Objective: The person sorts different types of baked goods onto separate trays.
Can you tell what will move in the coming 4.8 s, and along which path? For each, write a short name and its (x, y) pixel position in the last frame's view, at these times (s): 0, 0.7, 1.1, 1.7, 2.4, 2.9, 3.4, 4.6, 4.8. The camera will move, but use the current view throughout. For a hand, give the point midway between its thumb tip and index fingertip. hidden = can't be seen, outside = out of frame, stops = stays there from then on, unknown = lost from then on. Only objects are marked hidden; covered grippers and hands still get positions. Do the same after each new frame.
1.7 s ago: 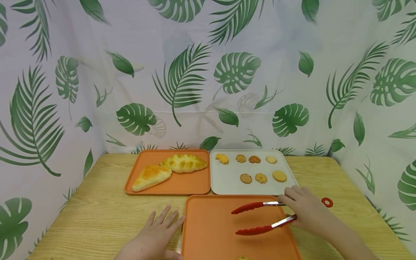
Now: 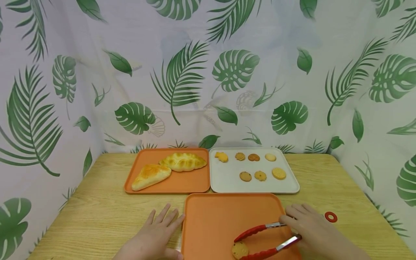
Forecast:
red and steel tongs: (281, 235) (278, 202) (270, 187) (261, 174) (255, 172) (266, 176) (294, 187) (341, 211) (342, 212)
round chocolate chip cookie: (240, 251) (237, 213) (231, 197) (226, 179) (222, 177) stops
right hand: (284, 223) (282, 195) (274, 181) (268, 170) (260, 169) (273, 171) (298, 185) (342, 208) (343, 209)

